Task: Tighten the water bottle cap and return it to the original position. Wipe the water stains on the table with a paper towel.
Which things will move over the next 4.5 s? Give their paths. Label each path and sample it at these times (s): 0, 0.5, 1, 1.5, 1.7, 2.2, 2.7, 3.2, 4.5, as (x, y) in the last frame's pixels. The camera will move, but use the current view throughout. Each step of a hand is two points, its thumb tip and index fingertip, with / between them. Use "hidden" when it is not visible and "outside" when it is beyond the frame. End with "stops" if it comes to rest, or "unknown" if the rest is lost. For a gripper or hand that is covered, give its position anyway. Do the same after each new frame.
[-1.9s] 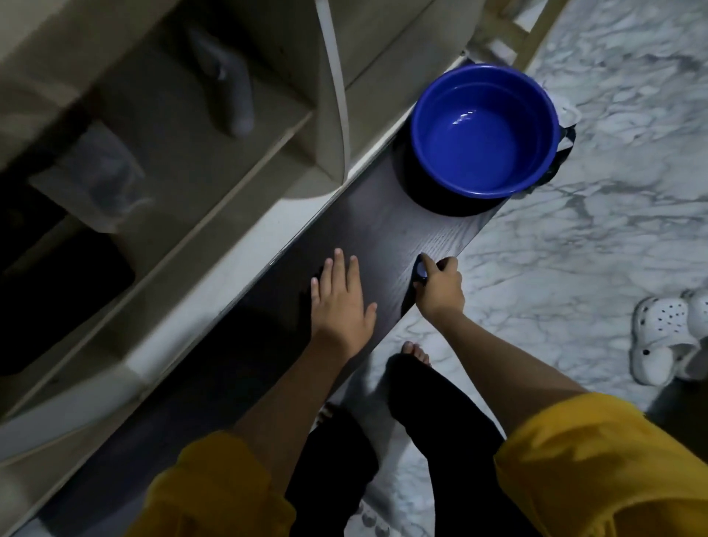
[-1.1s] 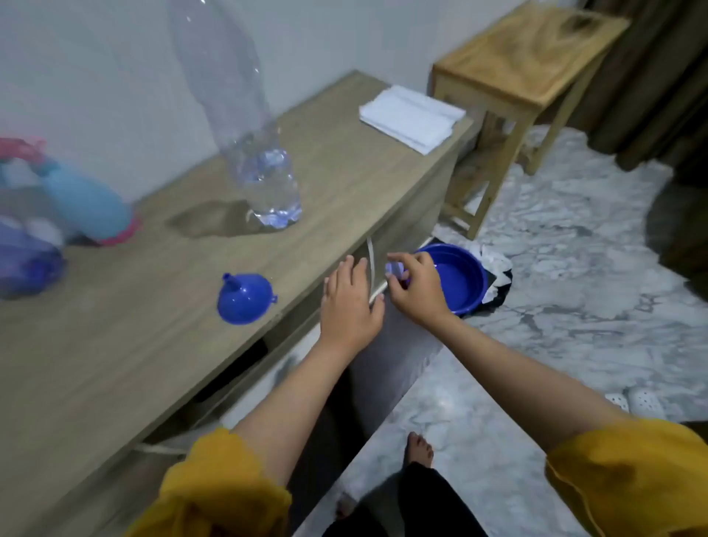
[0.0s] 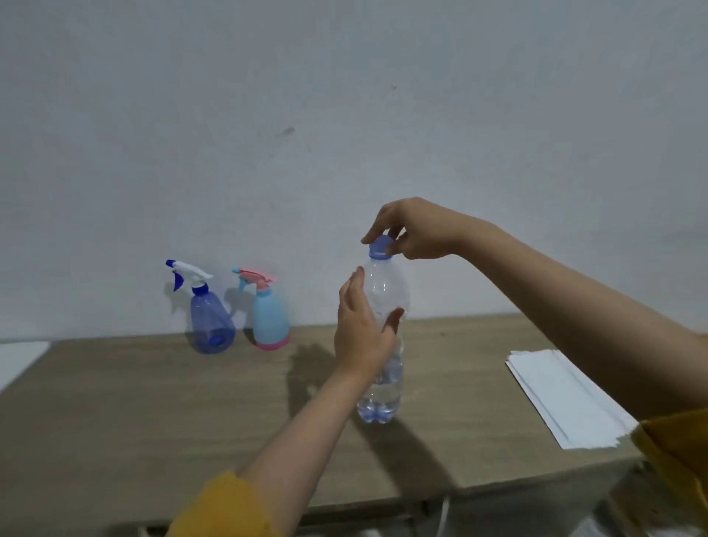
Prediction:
blue bottle cap: (381, 246) (381, 245) (380, 247) (378, 247) (380, 248) (381, 250) (373, 235) (369, 202) (369, 203)
clear plastic water bottle: (385, 332) (384, 332) (384, 332) (384, 336) (380, 331) (378, 329) (374, 315) (369, 265) (369, 272)
small blue funnel: (305, 474) (305, 474) (305, 474) (305, 474) (305, 474) (303, 455) (307, 420) (322, 335) (316, 332)
left hand: (400, 306)/(358, 266) (402, 307)/(358, 267) (401, 308)/(358, 269) (400, 308)/(357, 268) (389, 330)/(343, 280) (328, 469)/(287, 416) (320, 434)/(300, 397) (329, 344)/(315, 323) (526, 367)/(518, 351)
right hand: (391, 244)/(365, 243) (389, 247)/(365, 244) (379, 253)/(376, 246) (377, 250)/(381, 247) (380, 257)/(376, 238) (355, 348)/(396, 288) (357, 339)/(392, 291) (354, 283)/(381, 251) (609, 396)/(617, 395)

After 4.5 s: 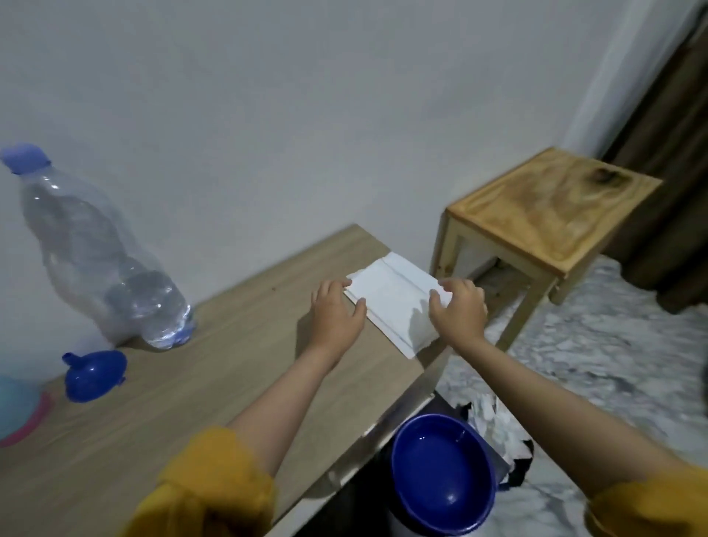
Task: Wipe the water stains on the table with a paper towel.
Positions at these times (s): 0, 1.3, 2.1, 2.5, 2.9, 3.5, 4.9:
white paper towel sheet: (398, 299) (439, 267) (386, 227) (202, 336) outside outside outside
left hand: (360, 299)/(349, 283) (420, 248)/(424, 246) (352, 228)/(350, 225) (154, 342)/(165, 329) outside outside outside
right hand: (434, 291)/(439, 285) (472, 264)/(473, 259) (427, 230)/(425, 226) (251, 356)/(246, 351) outside outside outside

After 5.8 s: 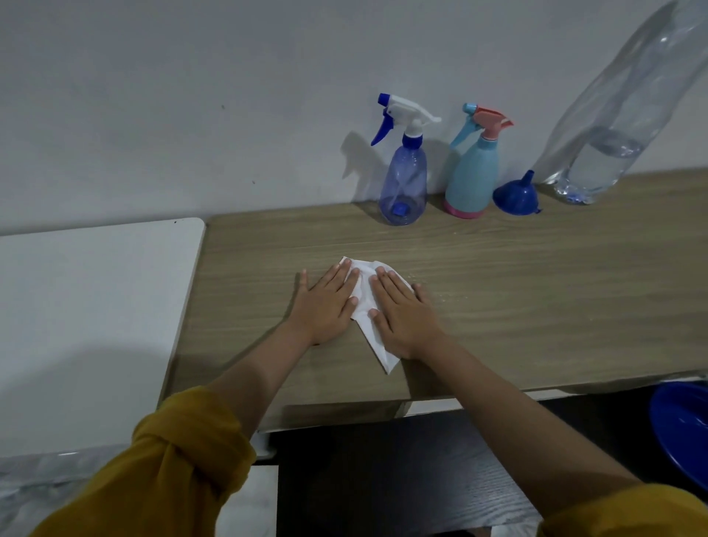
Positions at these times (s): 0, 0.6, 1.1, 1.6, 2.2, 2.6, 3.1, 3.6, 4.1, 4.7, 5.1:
white paper towel sheet: (372, 304) (444, 312) (548, 339) (637, 296) (515, 269) (375, 289) (343, 341) (501, 314) (615, 287) outside outside
left hand: (354, 296)/(355, 266) (427, 310)/(419, 279) (543, 339)/(517, 305) (626, 283)/(617, 256) (500, 265)/(494, 238) (358, 293)/(353, 265) (330, 349)/(320, 316) (487, 309)/(471, 280) (602, 278)/(585, 252) (703, 293)/(688, 265) outside
right hand: (374, 308)/(376, 272) (462, 314)/(444, 281) (577, 345)/(541, 305) (662, 298)/(632, 264) (527, 271)/(522, 242) (383, 294)/(382, 261) (357, 352)/(346, 311) (520, 319)/(501, 282) (636, 285)/(621, 255) outside outside

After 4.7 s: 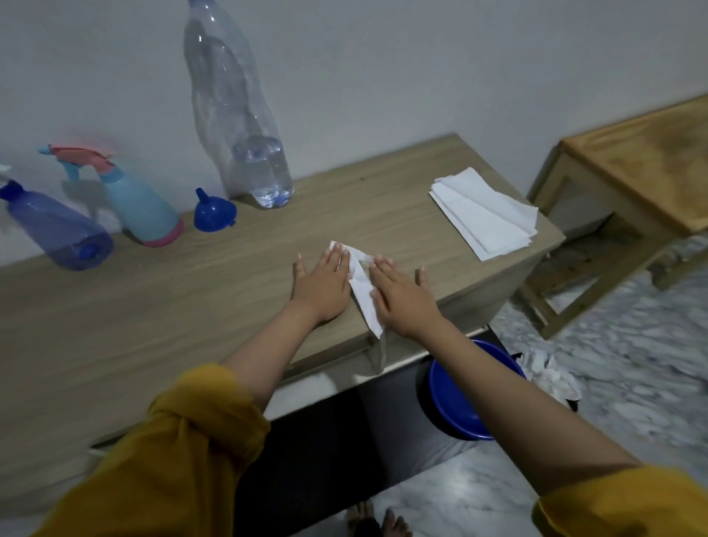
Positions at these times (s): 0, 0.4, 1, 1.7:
white paper towel sheet: (362, 285) (388, 294) (563, 293) (640, 359)
left hand: (346, 274)/(344, 249) (378, 283)/(384, 276) (558, 288)/(565, 287) (646, 351)/(632, 337)
right hand: (375, 288)/(372, 261) (393, 299)/(398, 272) (575, 298)/(564, 287) (655, 360)/(653, 360)

